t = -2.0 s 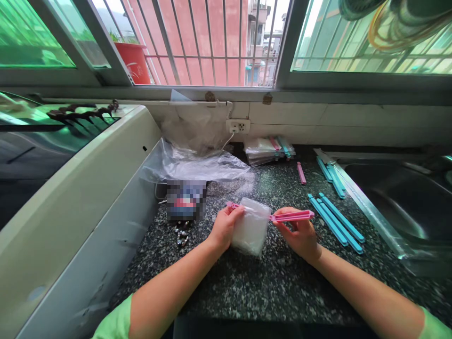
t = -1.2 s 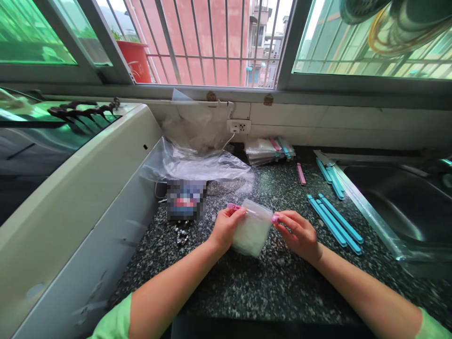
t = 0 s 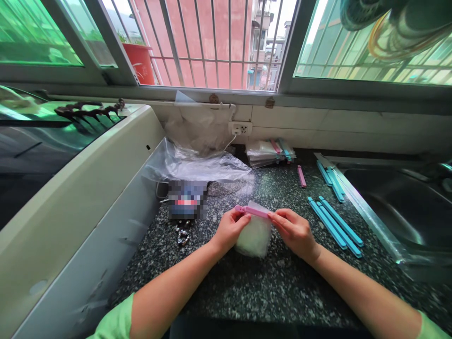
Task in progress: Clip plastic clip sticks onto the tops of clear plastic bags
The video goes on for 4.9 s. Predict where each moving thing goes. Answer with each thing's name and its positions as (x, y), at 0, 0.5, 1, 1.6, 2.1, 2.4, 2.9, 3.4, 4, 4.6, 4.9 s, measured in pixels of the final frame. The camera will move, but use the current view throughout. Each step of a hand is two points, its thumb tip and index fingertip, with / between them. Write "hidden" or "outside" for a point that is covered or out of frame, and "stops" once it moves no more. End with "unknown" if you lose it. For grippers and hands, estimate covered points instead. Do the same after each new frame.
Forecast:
pink plastic clip stick: (256, 212) (258, 214) (260, 214) (261, 214) (262, 215) (264, 209) (261, 215) (254, 209) (281, 151) (281, 154) (282, 150)
small clear plastic bag: (254, 231) (254, 230) (255, 231) (257, 232) (257, 232) (261, 226) (257, 231) (251, 225) (269, 151) (267, 149) (266, 149)
left hand: (254, 215)/(253, 217) (253, 210)/(249, 214) (254, 214)/(254, 215) (254, 213)/(255, 217) (253, 212)/(254, 216) (260, 221)/(252, 228) (257, 217)/(252, 223) (251, 206)/(248, 209) (267, 173)/(265, 158) (264, 166)/(261, 152) (250, 179)/(248, 168)
right hand: (276, 222)/(265, 213) (276, 220)/(272, 206) (271, 221)/(272, 221) (272, 221)/(272, 221) (272, 221)/(272, 222) (276, 217)/(275, 219) (268, 226)/(268, 221) (268, 215)/(266, 211) (280, 161)/(282, 165) (276, 152)/(277, 157) (242, 160)/(240, 158)

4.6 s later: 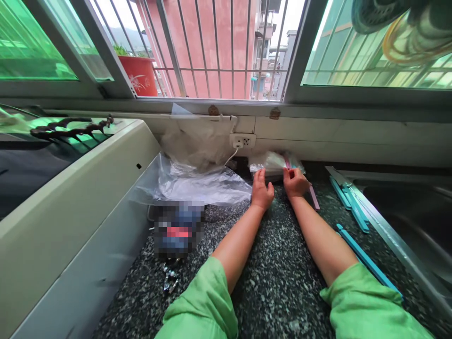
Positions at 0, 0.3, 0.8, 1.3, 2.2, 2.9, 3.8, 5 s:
small clear plastic bag: hidden hidden (232, 172) (264, 205) (280, 252) (273, 263) (278, 277) (275, 265)
left hand: (270, 184)/(266, 168) (254, 200)/(251, 186) (248, 200)/(247, 185) (258, 211)/(262, 202) (257, 252)/(261, 254) (260, 249)/(258, 243) (271, 265)/(266, 257) (266, 258)/(258, 254)
right hand: (283, 169)/(284, 173) (245, 177)/(243, 174) (237, 167)/(235, 168) (270, 203)/(268, 205) (306, 262)/(303, 261) (300, 294)/(287, 296) (294, 274)/(292, 278) (305, 265)/(300, 270)

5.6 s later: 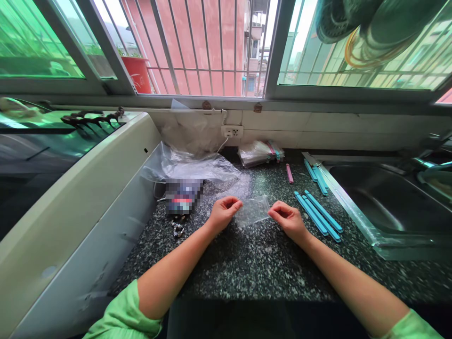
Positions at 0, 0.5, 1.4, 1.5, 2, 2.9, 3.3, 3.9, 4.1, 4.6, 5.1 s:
small clear plastic bag: (253, 210) (249, 230) (251, 231) (251, 230) (251, 232) (251, 233) (247, 232) (242, 225) (241, 215) (240, 208) (238, 206)
left hand: (244, 204)/(240, 209) (253, 216)/(248, 221) (251, 212)/(248, 219) (251, 212)/(248, 219) (252, 214)/(250, 218) (253, 215)/(250, 218) (251, 215)/(250, 218) (244, 208)/(245, 210) (240, 204)/(239, 207) (233, 198)/(233, 202) (233, 199)/(235, 199)
right hand: (268, 211)/(272, 217) (264, 219)/(263, 222) (263, 216)/(263, 214) (263, 217)/(263, 215) (263, 217)/(265, 222) (262, 217)/(264, 222) (259, 218)/(260, 220) (246, 208)/(248, 211) (247, 202)/(248, 205) (257, 196)/(257, 198) (288, 179)/(294, 179)

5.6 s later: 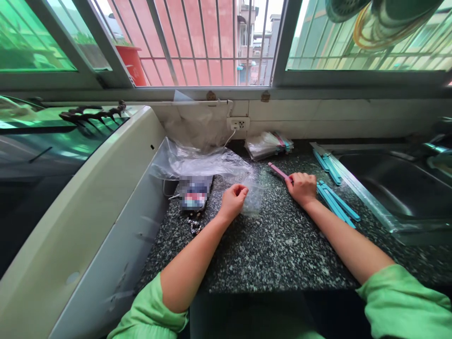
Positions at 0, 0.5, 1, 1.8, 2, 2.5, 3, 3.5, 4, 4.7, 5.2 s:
small clear plastic bag: (252, 199) (248, 198) (253, 207) (258, 209) (258, 209) (258, 210) (259, 211) (260, 210) (260, 209) (257, 207) (255, 206)
pink plastic clip stick: (280, 173) (272, 187) (267, 196) (266, 199) (264, 199) (265, 200) (265, 199) (265, 200) (266, 199) (266, 197) (282, 196)
left hand: (247, 189)/(247, 193) (243, 193)/(242, 193) (253, 196)/(252, 196) (253, 194)/(258, 199) (249, 188)/(258, 199) (253, 188)/(259, 201) (252, 188)/(257, 200) (256, 189)/(258, 202) (255, 189)/(258, 200) (248, 186)/(254, 197) (245, 184)/(250, 194)
right hand: (287, 179)/(290, 180) (281, 195)/(284, 195) (280, 202)/(280, 201) (278, 205)/(276, 205) (278, 205)/(276, 205) (278, 206)/(276, 205) (279, 205)/(277, 205) (279, 204)/(275, 205) (279, 203)/(274, 203) (281, 199)/(280, 199) (283, 197)/(284, 198)

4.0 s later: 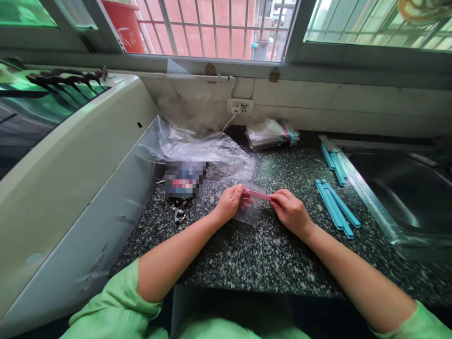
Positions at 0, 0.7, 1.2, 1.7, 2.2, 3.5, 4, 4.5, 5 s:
pink plastic clip stick: (258, 195) (258, 192) (276, 194) (278, 194) (278, 195) (284, 196) (290, 190) (279, 195) (276, 198)
left hand: (247, 182)/(249, 195) (240, 179)/(245, 191) (236, 176)/(241, 188) (234, 175)/(239, 187) (234, 176)/(239, 187) (249, 191)/(247, 189) (254, 192)/(252, 190) (258, 196)/(252, 192) (256, 193)/(252, 196)
right hand: (272, 200)/(267, 200) (275, 196)/(274, 196) (277, 195)/(278, 196) (277, 196)/(279, 195) (278, 198)/(279, 195) (280, 198)/(279, 195) (286, 192)/(285, 189) (276, 198)/(276, 196) (274, 200)/(273, 199)

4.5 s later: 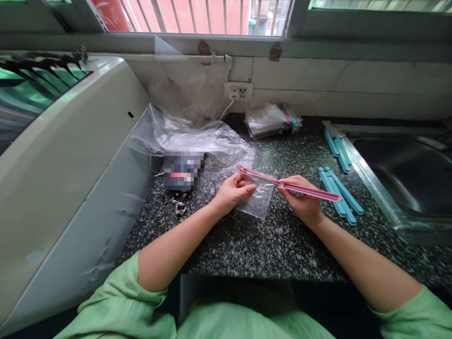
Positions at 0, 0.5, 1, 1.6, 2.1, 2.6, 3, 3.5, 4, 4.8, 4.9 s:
small clear plastic bag: (255, 196) (253, 195) (253, 194) (252, 195) (255, 198) (256, 199) (256, 201) (260, 196) (260, 196) (264, 188) (264, 189)
pink plastic clip stick: (281, 184) (278, 188) (278, 187) (258, 183) (260, 189) (258, 189) (259, 189) (264, 186) (262, 186) (265, 176) (265, 177)
left hand: (260, 186)/(253, 182) (257, 183)/(253, 186) (256, 182)/(250, 186) (254, 185)/(249, 188) (262, 190)/(253, 192) (264, 192)/(255, 193) (264, 193)/(254, 192) (258, 183)/(252, 187) (259, 183)/(251, 189) (257, 189)/(250, 193) (257, 190)/(250, 194)
right hand: (279, 187)/(278, 185) (277, 189)/(275, 188) (278, 190)/(276, 187) (279, 191)/(280, 187) (275, 189)/(272, 189) (272, 191)/(272, 193) (273, 190)/(274, 193) (277, 187)/(276, 190) (272, 191)/(274, 191) (277, 183)/(277, 185) (276, 184)/(277, 185)

